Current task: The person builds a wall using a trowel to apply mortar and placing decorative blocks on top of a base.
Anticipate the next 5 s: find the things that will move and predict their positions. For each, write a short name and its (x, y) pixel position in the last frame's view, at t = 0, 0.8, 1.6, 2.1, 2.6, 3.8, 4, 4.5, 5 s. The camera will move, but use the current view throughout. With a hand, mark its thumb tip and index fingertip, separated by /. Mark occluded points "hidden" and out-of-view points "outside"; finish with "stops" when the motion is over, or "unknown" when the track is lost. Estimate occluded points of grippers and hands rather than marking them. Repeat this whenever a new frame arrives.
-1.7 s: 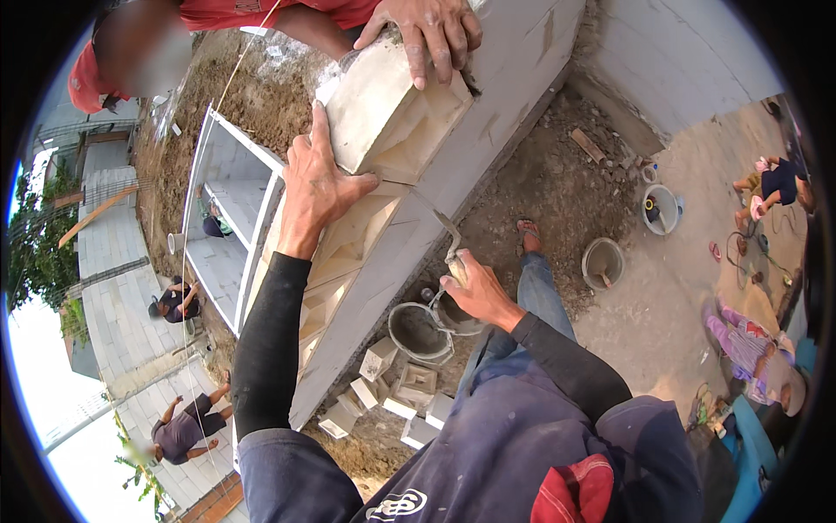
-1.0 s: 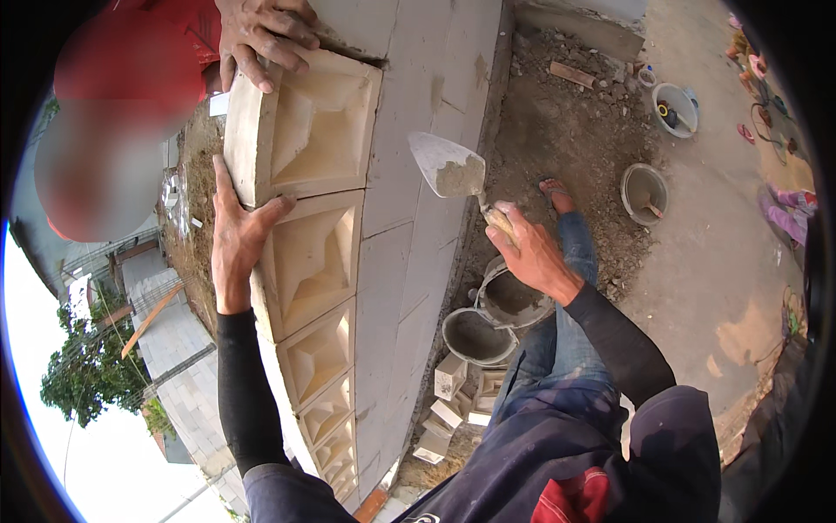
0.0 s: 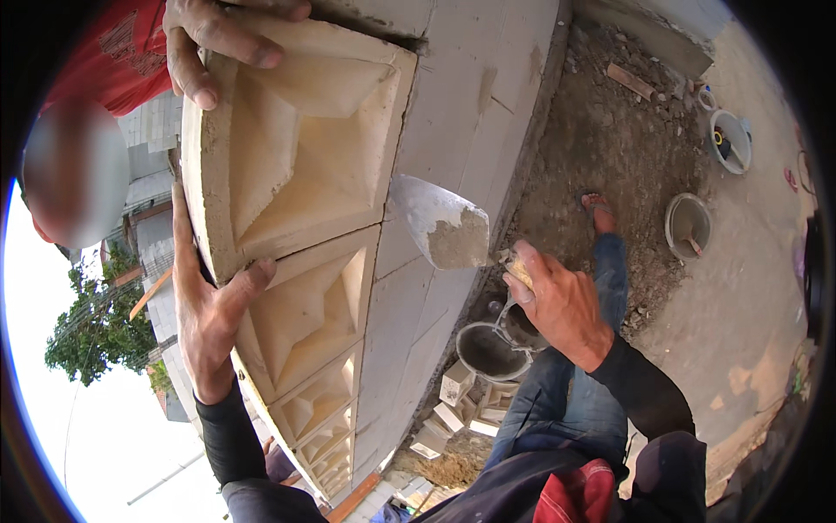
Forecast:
pointed metal trowel with wooden handle: (464, 239) (534, 182) (512, 114) (491, 155) (501, 147) (495, 142) (495, 146) (497, 151) (454, 125)
left hand: (263, 271)/(187, 181) (266, 276)/(191, 193) (277, 302)/(198, 219) (256, 198)/(213, 142) (249, 219)/(211, 161) (261, 239)/(194, 159) (267, 303)/(203, 217) (264, 311)/(200, 214) (273, 301)/(199, 201)
right hand: (510, 279)/(520, 245) (581, 240)/(588, 213) (594, 144)/(592, 115) (544, 216)/(554, 184) (562, 192)/(571, 170) (549, 183)/(562, 163) (554, 183)/(565, 160) (543, 189)/(557, 168) (494, 156)/(507, 132)

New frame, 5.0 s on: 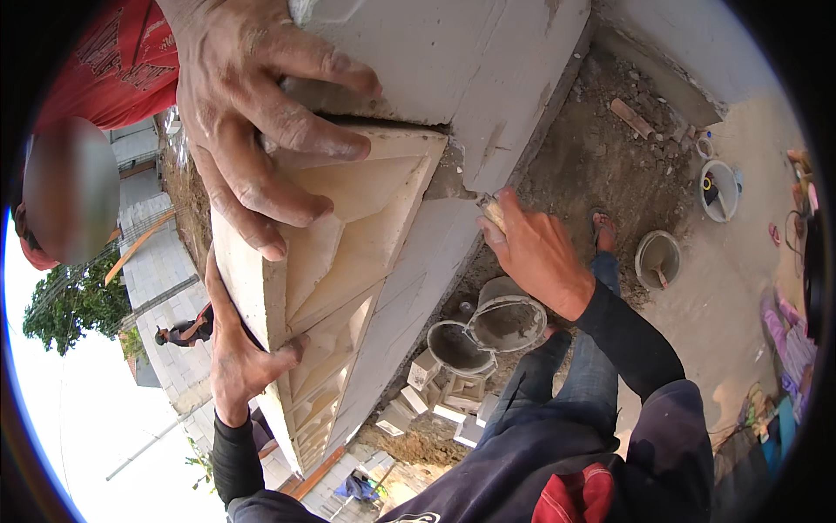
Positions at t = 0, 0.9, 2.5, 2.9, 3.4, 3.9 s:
pointed metal trowel with wooden handle: (457, 183) (587, 198) (714, 240) (715, 227) (714, 214) (706, 227)
cream decorative concrete block: (327, 233) (327, 213) (660, 325) (693, 266) (697, 206) (699, 206)
left hand: (297, 342)/(217, 245) (309, 301)/(233, 226) (621, 380)/(617, 329) (654, 313)/(651, 264) (671, 242)/(661, 203) (669, 233)/(664, 197)
right hand: (488, 220)/(503, 195) (503, 254)/(510, 243) (658, 266)/(656, 258) (672, 244)/(668, 235) (684, 208)/(685, 207) (680, 212)/(681, 213)

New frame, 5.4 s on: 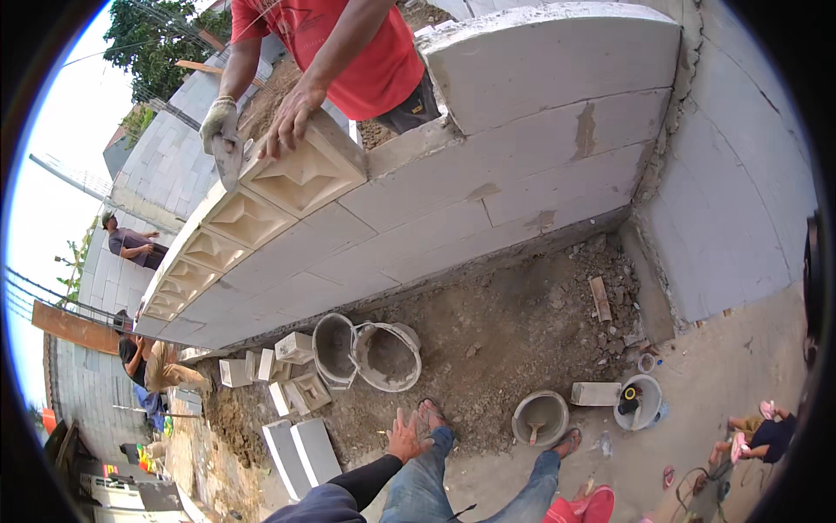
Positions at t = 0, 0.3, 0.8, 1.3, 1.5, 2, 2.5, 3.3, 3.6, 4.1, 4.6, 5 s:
pointed metal trowel with wooden handle: hidden (487, 346) (416, 208) (415, 200) (473, 181) (442, 202) (426, 191) (428, 205) (420, 189) (407, 195) (430, 179) (402, 149)
left hand: (430, 447)/(409, 413) (344, 401)/(319, 372) (265, 439)/(250, 428) (208, 310)/(181, 278) (228, 222)/(205, 185) (252, 211)/(243, 181) (250, 219)/(244, 187) (245, 218)/(239, 186) stops
right hand: (578, 485)/(578, 487) (493, 392)/(500, 391) (429, 250)/(450, 250) (435, 235)/(455, 229) (467, 235)/(486, 235) (437, 252)/(452, 254) (421, 236)/(441, 241) (440, 241)/(456, 237) (442, 228)/(456, 220) (430, 230)/(444, 226) (412, 220)/(414, 238) (372, 186)/(375, 207)

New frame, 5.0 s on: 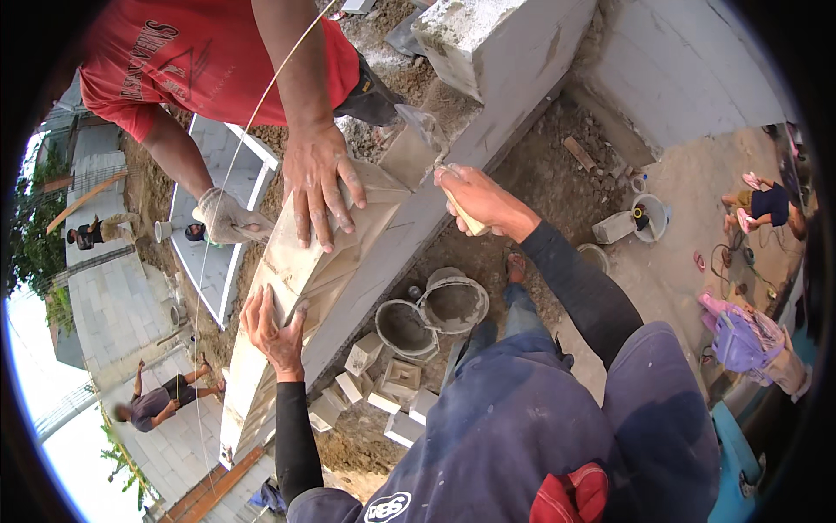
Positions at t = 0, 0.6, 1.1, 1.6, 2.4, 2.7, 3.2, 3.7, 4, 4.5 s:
pointed metal trowel with wooden handle: (430, 136) (474, 205) (470, 194) (471, 188) (468, 172) (474, 164) (455, 170) (460, 193) (454, 174) (447, 221)
left hand: (297, 307)/(268, 285) (306, 300)/(261, 275) (308, 299)/(254, 267) (309, 301)/(254, 266) (314, 294)/(259, 259) (316, 293)/(261, 256) (316, 295)/(263, 255) (316, 291)/(270, 234) stops
right hand: (431, 191)/(436, 204) (512, 238)/(515, 218) (512, 212)/(512, 194) (513, 204)/(517, 190) (516, 208)/(518, 195) (516, 163)/(519, 160) (494, 165)/(501, 154) (499, 216)/(499, 202) (499, 186)/(504, 171) (469, 261)/(477, 267)

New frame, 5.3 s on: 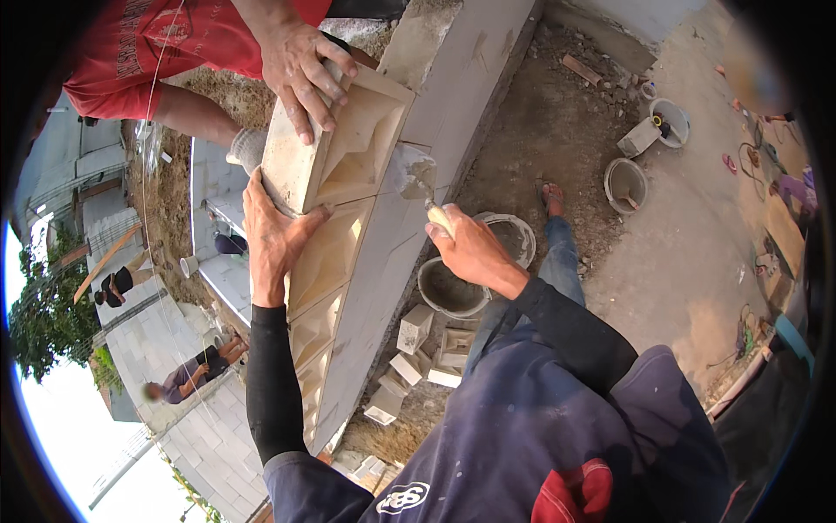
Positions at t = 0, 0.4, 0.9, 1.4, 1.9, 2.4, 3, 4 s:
pointed metal trowel with wooden handle: (418, 180) (418, 170) (437, 166) (444, 139) (457, 117) (458, 118) (456, 104) (347, 42)
cream decorative concrete block: (336, 137) (339, 134) (338, 142) (345, 145) (353, 130) (356, 127) (349, 127) (343, 146)
left hand: (326, 206)/(264, 164) (326, 207)/(263, 164) (325, 215)/(262, 170) (337, 164)/(270, 118) (333, 164)/(285, 111) (333, 174)/(289, 122) (335, 174)/(286, 119) (341, 226)/(268, 177)
right hand: (432, 225)/(444, 219) (426, 194)/(432, 203) (460, 203)/(468, 204) (466, 181)/(474, 177) (493, 154)/(500, 147) (498, 159)/(502, 148) (504, 133)/(505, 120) (403, 112)/(402, 66)

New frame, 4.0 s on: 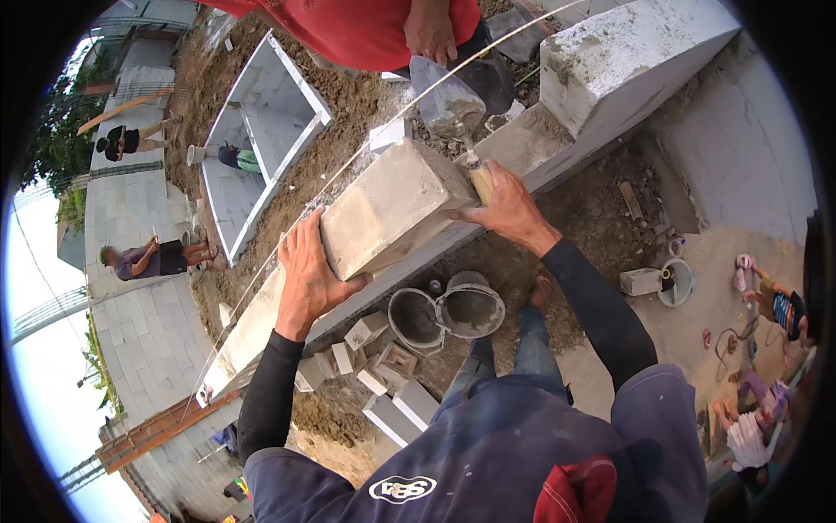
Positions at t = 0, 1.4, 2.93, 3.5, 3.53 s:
pointed metal trowel with wooden handle: (453, 111) (569, 331) (671, 299) stops
cream decorative concrete block: (396, 207) (524, 369) (639, 304) stops
left hand: (362, 279)/(320, 205) (498, 399)/(496, 361) (622, 320)/(629, 295) stops
right hand: (460, 213)/(484, 164) (549, 374)/(565, 357) (649, 310)/(655, 310) stops

